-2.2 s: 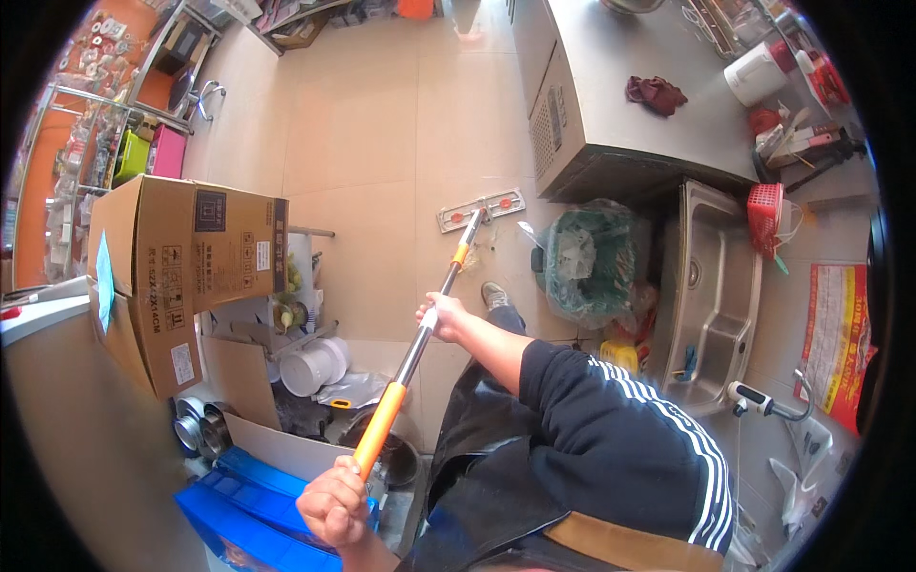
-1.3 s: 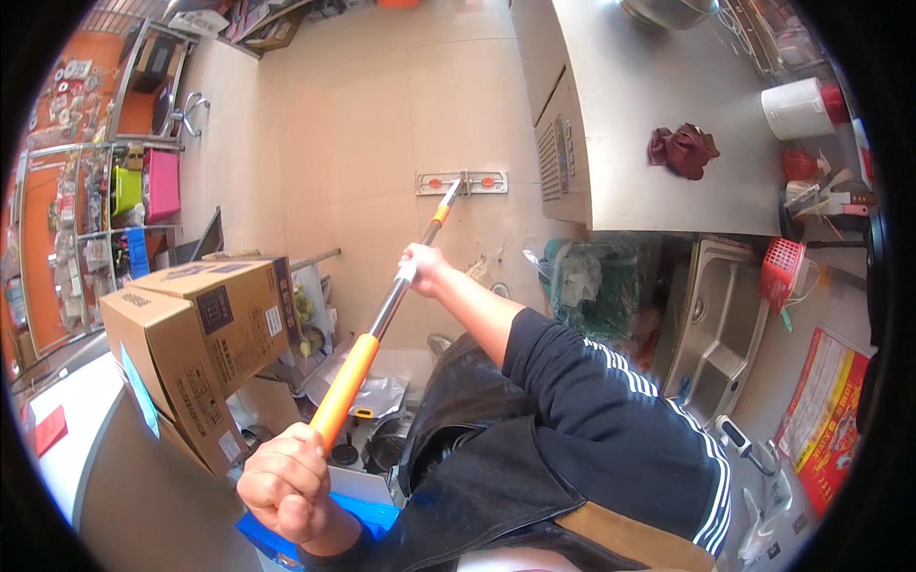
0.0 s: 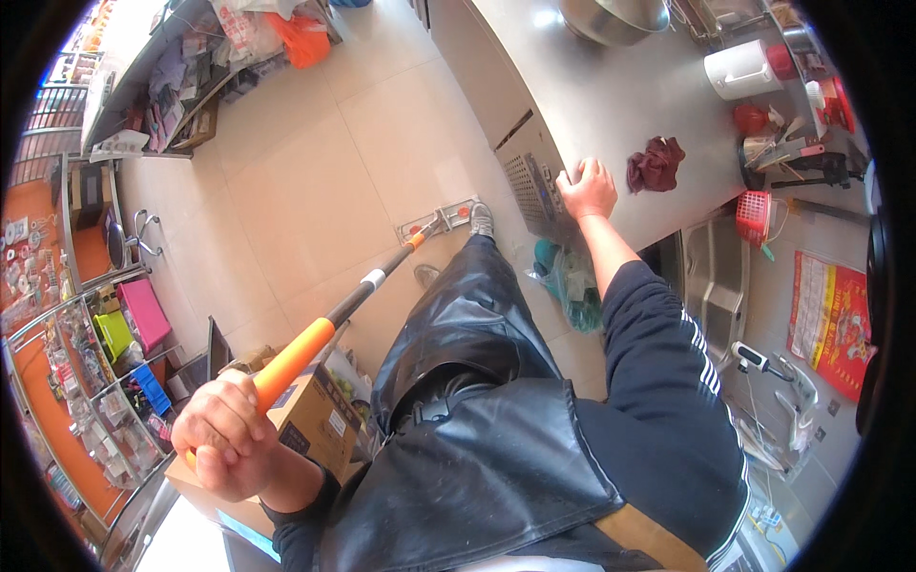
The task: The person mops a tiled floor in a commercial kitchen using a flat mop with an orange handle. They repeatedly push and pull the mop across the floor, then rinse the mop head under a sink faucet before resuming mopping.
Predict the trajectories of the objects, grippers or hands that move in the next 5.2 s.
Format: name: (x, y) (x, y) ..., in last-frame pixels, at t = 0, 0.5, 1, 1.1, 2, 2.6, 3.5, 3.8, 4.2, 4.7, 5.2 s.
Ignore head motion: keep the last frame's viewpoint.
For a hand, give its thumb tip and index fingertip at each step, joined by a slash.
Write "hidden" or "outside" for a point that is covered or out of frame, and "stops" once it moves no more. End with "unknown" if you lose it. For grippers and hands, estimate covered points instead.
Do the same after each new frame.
flat mop with orange handle: (374, 279) (357, 260) (350, 226) (350, 225) (356, 163) (335, 156) (334, 137) (331, 122) (319, 132) (323, 156) (331, 130)
left hand: (208, 452)/(230, 462) (211, 446)/(236, 456) (231, 417)/(241, 425) (231, 412)/(241, 421) (228, 341)/(231, 367) (225, 336)/(221, 347) (208, 287)/(208, 316) (194, 274)/(196, 309) (189, 272)/(193, 301) (177, 292)/(190, 313) (190, 269)/(194, 299)

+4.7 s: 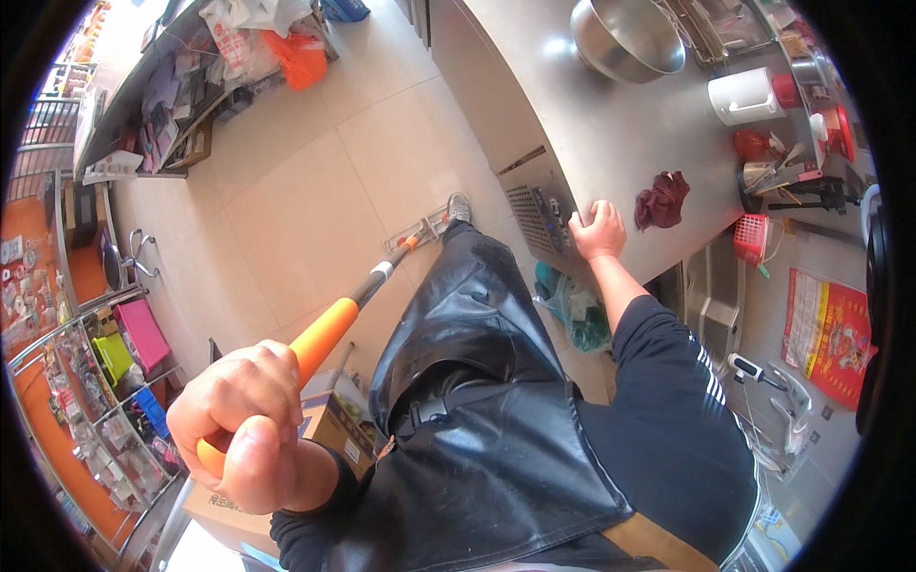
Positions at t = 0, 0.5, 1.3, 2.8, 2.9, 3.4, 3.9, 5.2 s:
flat mop with orange handle: (382, 270) (388, 242) (367, 271) (347, 273) (349, 261) (347, 274) (372, 320) (487, 386)
left hand: (255, 431)/(267, 440) (278, 423)/(276, 434) (263, 448)/(271, 462) (199, 427)/(209, 442) (190, 417)/(201, 437) (230, 458)/(239, 467) (290, 516)/(293, 514) (572, 515)/(559, 525)
right hand: (578, 214)/(595, 213) (577, 216)/(595, 216) (578, 216)/(596, 215) (579, 216)/(596, 215) (579, 217)/(597, 216) (580, 215)/(598, 214) (578, 211)/(597, 210) (459, 317)/(462, 318)

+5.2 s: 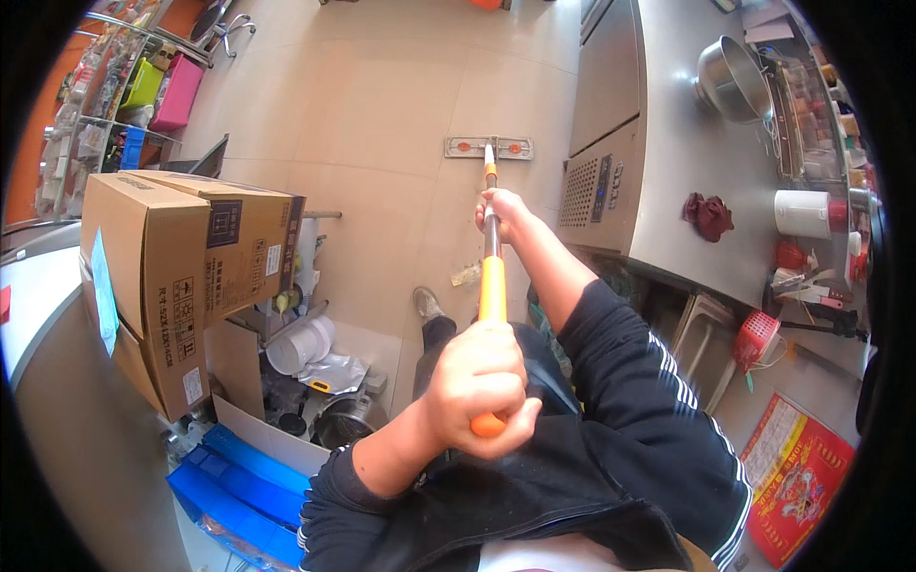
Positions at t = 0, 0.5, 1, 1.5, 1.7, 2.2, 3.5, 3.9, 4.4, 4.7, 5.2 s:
flat mop with orange handle: (491, 217) (405, 307) (480, 249) (497, 329) (464, 383) (478, 354) (492, 346) (434, 373) (457, 350) (449, 356) (437, 342)
left hand: (531, 402)/(504, 406) (305, 486)/(307, 493) (413, 401)/(411, 409) (464, 506)/(447, 502) (424, 546)/(409, 541) (437, 527)/(428, 523) (381, 484)/(378, 485) (327, 508)/(334, 511) (354, 452)/(364, 461) (348, 439)/(355, 448) (335, 433)/(344, 443)
right hand: (483, 195)/(483, 200) (394, 289)/(395, 291) (469, 235)/(469, 238) (482, 289)/(480, 293) (456, 331)/(456, 335) (469, 306)/(467, 310) (490, 312)/(488, 315) (445, 333)/(446, 335) (479, 317)/(480, 319) (476, 323)/(478, 325) (464, 310)/(466, 311)

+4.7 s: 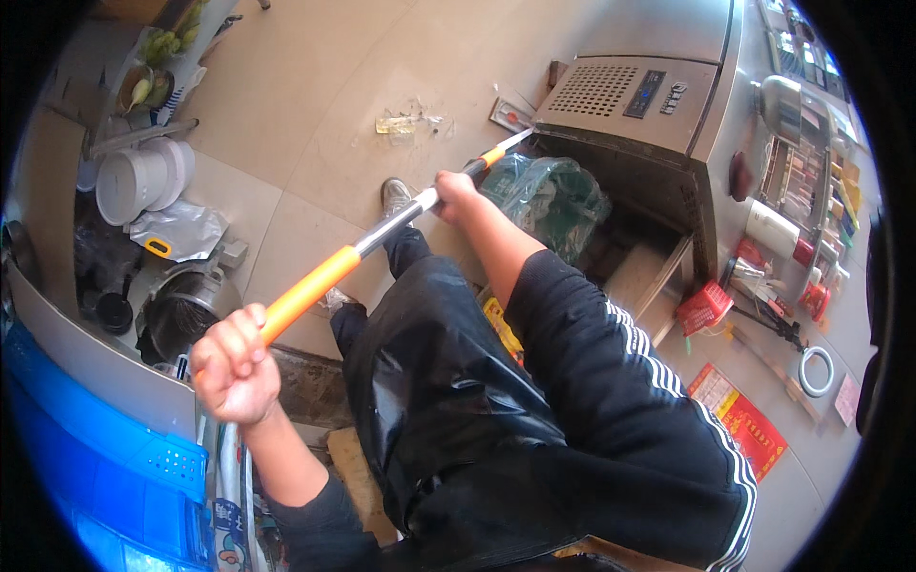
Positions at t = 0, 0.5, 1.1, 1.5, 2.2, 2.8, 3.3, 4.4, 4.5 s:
flat mop with orange handle: (425, 200) (412, 169) (372, 193) (402, 148) (366, 187) (362, 207) (408, 187) (395, 167) (407, 169)
left hand: (210, 362)/(224, 384) (178, 342)/(198, 368) (167, 391)/(185, 406) (204, 322)/(224, 341) (189, 388)/(205, 403) (206, 405)/(220, 414) (260, 329)/(265, 343) (233, 337)/(240, 352) (253, 317)/(257, 329)
right hand: (432, 176)/(431, 180) (425, 150)/(425, 154) (407, 166)/(407, 168) (431, 130)/(432, 133) (412, 158)/(414, 160) (412, 171)/(416, 171) (450, 165)/(453, 164) (436, 146)/(439, 147) (453, 149)/(456, 149)

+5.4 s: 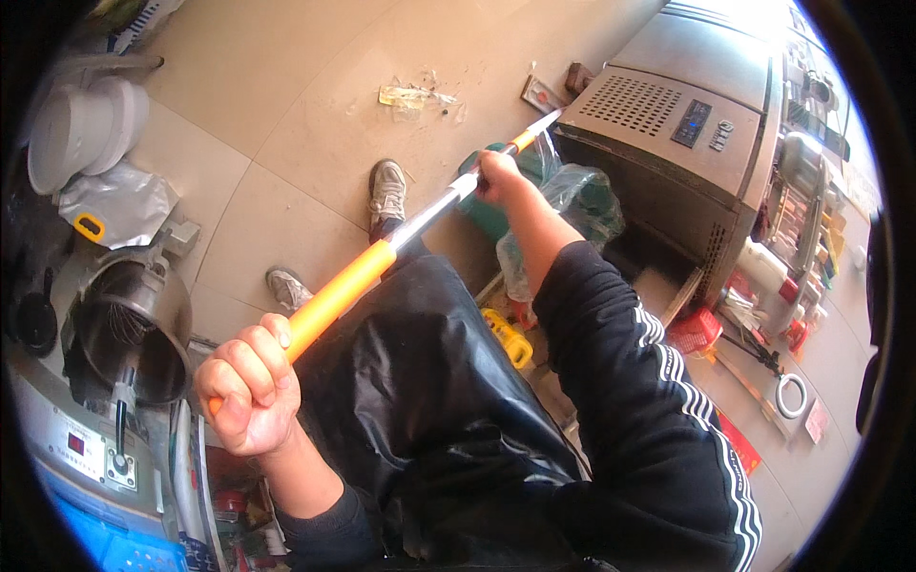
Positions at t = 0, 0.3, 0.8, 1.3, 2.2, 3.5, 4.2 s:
flat mop with orange handle: (464, 186) (431, 213) (491, 168) (487, 145) (505, 173) (432, 202) (462, 215)
left hand: (242, 406)/(243, 414) outside (269, 394)/(263, 403) outside/(216, 553) (245, 493)/(250, 484) unknown
right hand: (472, 159)/(477, 159) (440, 165)/(442, 165) (486, 150)/(492, 150) (471, 125)/(474, 128) (488, 142)/(486, 146) (431, 149)/(435, 154) (461, 159)/(464, 160)

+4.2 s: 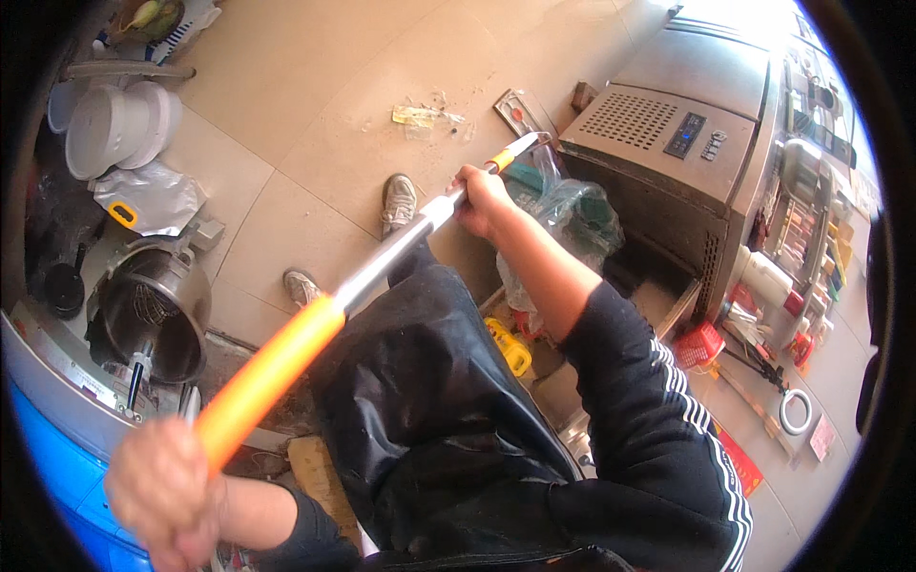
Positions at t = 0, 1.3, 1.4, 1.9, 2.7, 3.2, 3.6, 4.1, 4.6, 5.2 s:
flat mop with orange handle: (437, 212) (636, 167) (672, 180) (640, 202) (391, 518) (493, 354) (542, 370) (405, 512) (588, 396) (463, 437)
right hand: (458, 172)/(462, 173) (500, 104)/(497, 110) (515, 110)/(514, 114) (548, 131)/(550, 132) (349, 353)/(348, 354) (434, 224)/(433, 218) (471, 239)/(467, 239) (336, 373)/(334, 373) (495, 244)/(503, 255) (366, 221)/(364, 216)

